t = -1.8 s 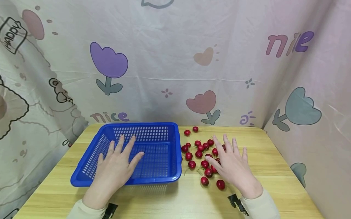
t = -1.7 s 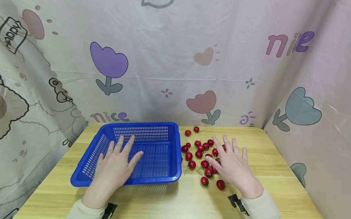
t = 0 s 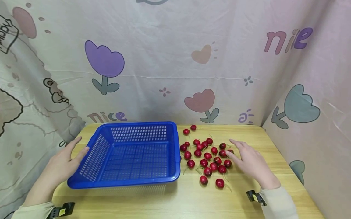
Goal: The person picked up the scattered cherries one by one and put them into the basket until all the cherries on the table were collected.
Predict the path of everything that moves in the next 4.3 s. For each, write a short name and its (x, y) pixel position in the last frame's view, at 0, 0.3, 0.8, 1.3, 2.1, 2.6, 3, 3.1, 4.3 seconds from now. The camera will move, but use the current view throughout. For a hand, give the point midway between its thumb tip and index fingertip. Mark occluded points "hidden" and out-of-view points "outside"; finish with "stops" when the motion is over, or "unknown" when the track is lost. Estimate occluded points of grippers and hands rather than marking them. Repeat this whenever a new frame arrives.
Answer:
pair of red cherries: (223, 150) (223, 150) (223, 150) (223, 150) (222, 149) (223, 149) (223, 150) (224, 150) (227, 140)
left hand: (77, 142) (75, 145) (79, 149) (83, 154) stops
right hand: (226, 147) (230, 147) (232, 146) (229, 145) (224, 148) (227, 152) (229, 151) (230, 151) (234, 142)

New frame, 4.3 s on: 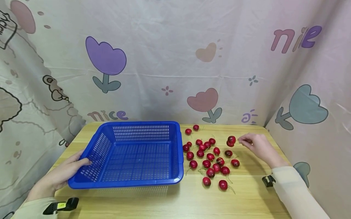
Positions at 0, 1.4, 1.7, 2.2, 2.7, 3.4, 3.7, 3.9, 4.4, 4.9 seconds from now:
pair of red cherries: (231, 141) (195, 132) (183, 133) (165, 143) (159, 151) (153, 162) (158, 168) (158, 169) (159, 168) (154, 167)
right hand: (238, 142) (201, 132) (188, 134) (170, 143) (163, 150) (156, 159) (155, 162) (155, 162) (154, 160) (162, 150)

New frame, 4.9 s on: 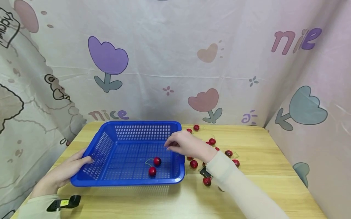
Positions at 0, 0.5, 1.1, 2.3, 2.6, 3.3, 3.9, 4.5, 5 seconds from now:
red cherry: (189, 131) (189, 131) (189, 131) (189, 131) (189, 131) (188, 132) (191, 131) (196, 130) (197, 128)
right hand: (163, 150) (175, 137) (186, 130) (190, 135) (189, 135) (190, 134) (196, 135) (199, 134) (200, 130)

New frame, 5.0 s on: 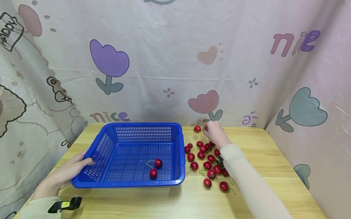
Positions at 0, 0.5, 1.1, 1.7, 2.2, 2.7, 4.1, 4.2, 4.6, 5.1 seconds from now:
red cherry: (197, 129) (196, 127) (188, 127) (175, 134) (166, 141) (162, 146) (169, 164) stops
right hand: (201, 131) (199, 129) (192, 130) (178, 136) (167, 141) (164, 145) (173, 131) (179, 128) (196, 126) (201, 129)

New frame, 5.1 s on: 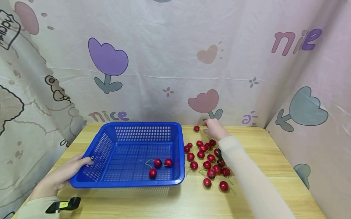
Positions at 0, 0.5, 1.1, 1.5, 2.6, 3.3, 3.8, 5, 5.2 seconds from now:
red cherry: (196, 128) (196, 128) (196, 128) (197, 129) (197, 128) hidden hidden (190, 128) (189, 128)
right hand: (200, 128) (199, 131) (201, 133) (202, 135) (194, 134) (190, 131) (190, 128) (189, 126) (189, 125)

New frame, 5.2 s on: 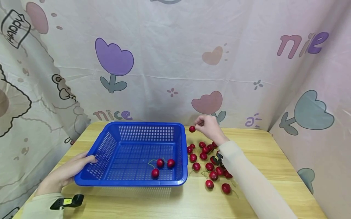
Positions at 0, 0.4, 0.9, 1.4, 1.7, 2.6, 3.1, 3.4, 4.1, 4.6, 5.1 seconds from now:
red cherry: (192, 129) (189, 129) (180, 133) (172, 141) (171, 146) (162, 153) stops
right hand: (192, 126) (189, 126) (179, 130) (169, 138) (165, 143) (164, 147) (177, 134) (187, 131) (211, 132) (216, 139) (216, 141)

